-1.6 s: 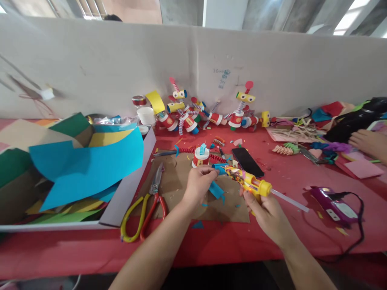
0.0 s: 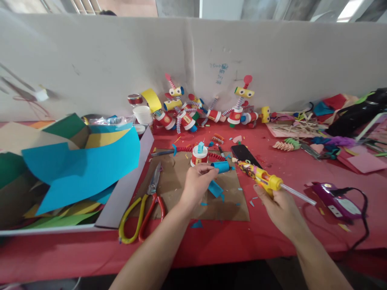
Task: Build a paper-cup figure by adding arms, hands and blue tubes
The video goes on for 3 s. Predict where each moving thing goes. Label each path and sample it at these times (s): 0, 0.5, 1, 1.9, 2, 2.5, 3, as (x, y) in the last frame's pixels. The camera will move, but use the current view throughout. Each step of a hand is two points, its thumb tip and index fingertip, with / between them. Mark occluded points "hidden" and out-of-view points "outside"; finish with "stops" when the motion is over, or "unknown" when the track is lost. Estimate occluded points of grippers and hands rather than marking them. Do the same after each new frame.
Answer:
blue paper tube: (221, 167) (215, 160) (220, 161) stops
yellow hot glue gun: (264, 179) (281, 182) stops
left hand: (219, 169)/(221, 172) (213, 161)/(212, 167) (214, 164)/(217, 164) (217, 167)/(216, 169) (217, 166)/(216, 169) (216, 167)/(216, 168) (214, 166)/(213, 167)
right hand: (256, 184)/(260, 194) (289, 186)/(286, 182) (230, 155)/(227, 163) (225, 164)/(227, 169) (225, 164)/(227, 169) (224, 164)/(227, 169) (232, 158)/(228, 166)

